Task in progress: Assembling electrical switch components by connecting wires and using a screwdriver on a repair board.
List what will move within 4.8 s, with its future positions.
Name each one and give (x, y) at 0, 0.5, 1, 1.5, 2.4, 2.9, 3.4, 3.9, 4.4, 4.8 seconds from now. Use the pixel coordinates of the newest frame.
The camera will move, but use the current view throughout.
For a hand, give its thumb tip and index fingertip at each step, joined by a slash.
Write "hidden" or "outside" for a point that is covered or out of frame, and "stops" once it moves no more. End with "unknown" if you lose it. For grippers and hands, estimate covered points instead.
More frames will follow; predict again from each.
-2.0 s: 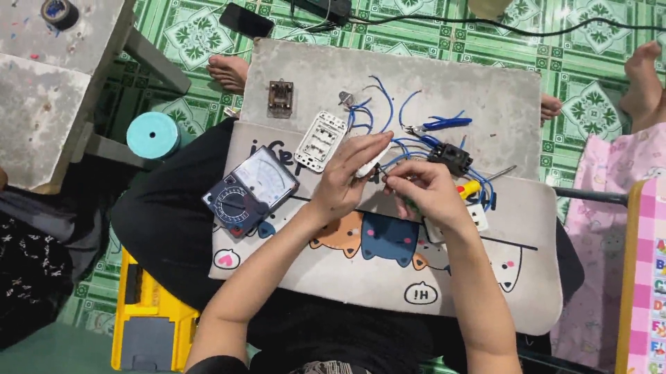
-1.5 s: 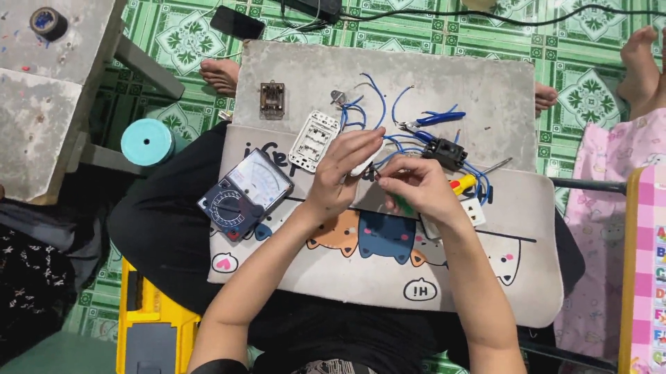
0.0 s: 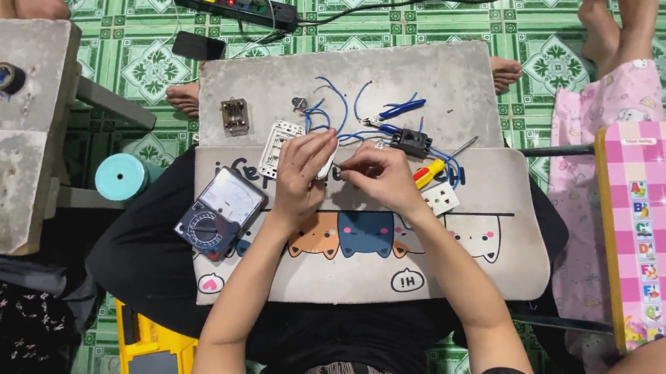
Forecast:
white switch plate with brown and black modules: (327, 162) (325, 161) (310, 158) (320, 167) (319, 158) (320, 157) (316, 156) (313, 154) (330, 166) (327, 157)
green-handled screwdriver: (348, 171) (346, 173) (369, 173) (363, 168) (359, 180) (351, 186) (340, 190) (335, 189) (403, 173) (400, 173)
left hand: (313, 164)/(341, 140) (320, 160)/(337, 137) (283, 137)/(312, 118) (285, 146)/(308, 114) (347, 186)/(298, 118) (352, 183)/(301, 120) (345, 173)/(298, 120) (341, 168)/(294, 122) (339, 181)/(335, 155) (342, 167)/(332, 145)
right hand: (342, 173)/(340, 165) (342, 171)/(338, 166) (349, 161)/(341, 155) (348, 156)/(348, 163) (360, 194)/(372, 191) (347, 197)/(354, 198) (342, 205)/(336, 205) (344, 206)/(327, 206) (391, 168)/(395, 163) (388, 170)/(390, 164)

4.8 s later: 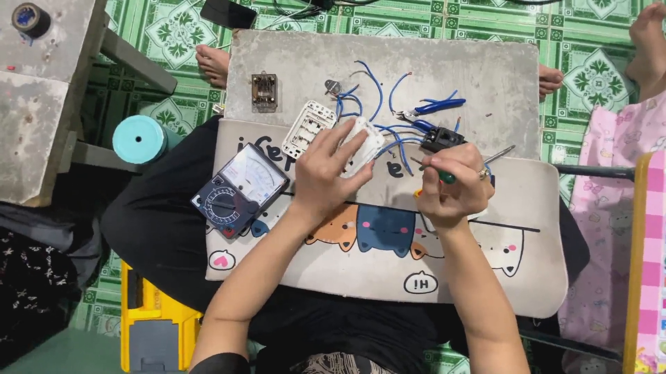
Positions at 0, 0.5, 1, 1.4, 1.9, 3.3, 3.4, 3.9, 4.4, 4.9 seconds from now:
white switch plate with brown and black modules: (360, 145) (359, 157) (355, 150) (356, 151) (353, 154) (359, 145) (361, 145) (355, 142) (357, 161) (350, 156)
left hand: (373, 158)/(367, 133) (368, 169)/(363, 146) (342, 137)/(365, 133) (343, 138)/(365, 140) (338, 133)/(365, 145) (368, 161)/(370, 127) (369, 161)/(370, 129) (367, 159)/(370, 136) (367, 171)/(365, 151) (320, 133)/(363, 121)
right hand: (427, 167)/(429, 161) (426, 162)/(426, 158) (424, 162)/(424, 159) (421, 162)/(422, 159) (419, 161)/(420, 159) (415, 162)/(416, 161) stops

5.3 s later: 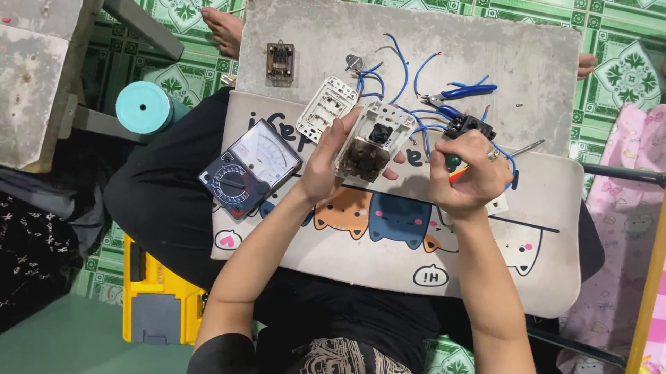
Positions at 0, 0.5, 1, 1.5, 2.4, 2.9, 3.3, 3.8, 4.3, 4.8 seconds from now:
white switch plate with brown and black modules: (374, 143) (371, 132) (377, 140) (373, 133) (385, 132) (388, 139) (382, 122) (374, 108) (378, 150) (365, 140)
green-handled screwdriver: (452, 161) (413, 177) (407, 191) (419, 194) (435, 191) (436, 194) (440, 196) (469, 183) stops
left hand: (339, 119)/(395, 110) (342, 122)/(379, 100) (347, 146)/(383, 113) (342, 128)/(371, 99) (357, 151)/(393, 95) (369, 186)/(389, 96) (387, 167)/(388, 85) (383, 150)/(377, 92) (388, 203)/(394, 116) (380, 161)/(396, 111)
right hand: (433, 149)/(434, 148) (401, 160)/(398, 156) (385, 161)/(394, 154) (386, 169)/(401, 157) (408, 165)/(413, 149) (410, 169)/(416, 155) (415, 169)/(416, 155) (448, 157)/(444, 139) (455, 154)/(449, 135) (455, 146)/(446, 133)

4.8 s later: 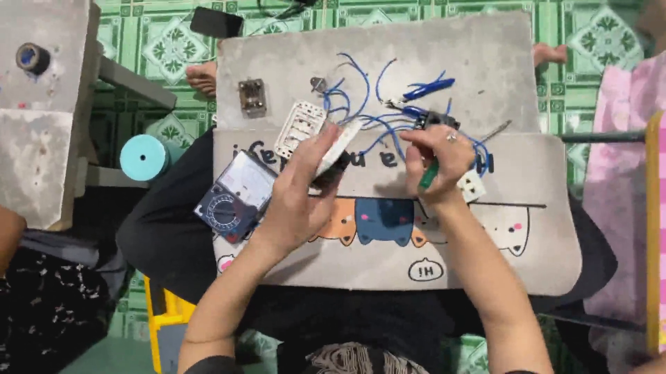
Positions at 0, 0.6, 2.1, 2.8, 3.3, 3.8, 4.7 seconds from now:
white switch plate with brown and black modules: (335, 154) (364, 181) (347, 83) stops
green-handled screwdriver: (430, 173) (450, 178) (388, 199) (385, 195) (380, 187) (384, 181) (365, 180)
low grey table with cat-print mat: (383, 158) (383, 158) (396, 79) (397, 78) (381, 80) stops
left hand: (337, 171)/(334, 127) (357, 191)/(353, 158) (325, 176)/(365, 163) (324, 198)/(364, 162) (325, 179)/(355, 155) (235, 159)/(256, 145) (241, 152)/(243, 140)
right hand: (407, 146)/(400, 135) (426, 145)/(417, 137) (393, 175)/(370, 172) (405, 177)/(374, 164) (397, 168)/(365, 157) (398, 177)/(367, 153) (366, 208)/(352, 144)

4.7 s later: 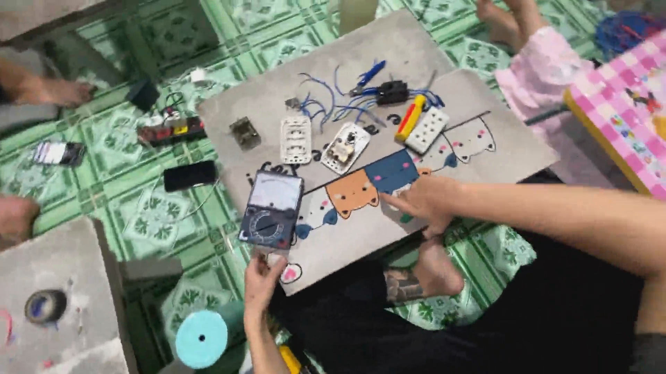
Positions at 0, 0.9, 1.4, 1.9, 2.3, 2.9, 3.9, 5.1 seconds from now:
white switch plate with brown and black modules: (346, 148) (346, 148) (346, 148) (346, 148) (346, 148) (346, 148) (346, 148) (360, 137)
green-handled screwdriver: (407, 217) hidden hidden (403, 169) (414, 90) (429, 82) (429, 83) (393, 82)
analog multimeter: (272, 210) (272, 210) (272, 210) (271, 214) (260, 193) (259, 97) (281, 96) (276, 96)
left hand: (283, 258)/(276, 248) (287, 270)/(271, 254) (293, 263)/(302, 279) (301, 225)/(247, 188) (302, 206)/(235, 168) (277, 114)/(252, 66) (291, 116)/(277, 65) (368, 122)/(367, 116)
right hand: (423, 239)/(377, 196) (400, 202)/(376, 205) (407, 208)/(373, 209) (396, 178)/(385, 154) (397, 89)/(397, 68) (412, 77)/(411, 66) (411, 78)/(409, 71) (378, 88)/(380, 93)

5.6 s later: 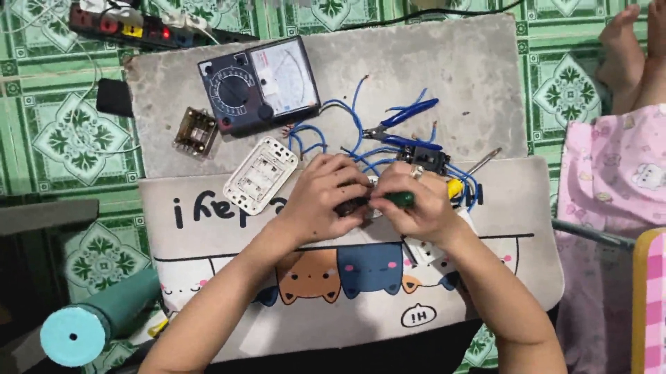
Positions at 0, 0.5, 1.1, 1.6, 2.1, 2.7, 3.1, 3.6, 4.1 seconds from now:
green-handled screwdriver: (395, 198) (393, 209) (375, 223) (373, 217) (373, 218) (375, 211) (377, 207) (378, 201) (392, 197)
left hand: (369, 204)/(367, 199) (369, 204)/(364, 202) (383, 217)/(362, 213) (374, 207)/(361, 208) (377, 207)/(360, 208) (383, 206)/(368, 202) (374, 202)/(370, 199) stops
right hand: (371, 199)/(375, 198) (363, 205)/(363, 200) (369, 226)/(364, 221) (368, 221)/(364, 207) (367, 219)/(360, 206) (368, 211)/(379, 205) (375, 220)/(381, 206) (378, 202)/(382, 201) (380, 192)/(390, 190)

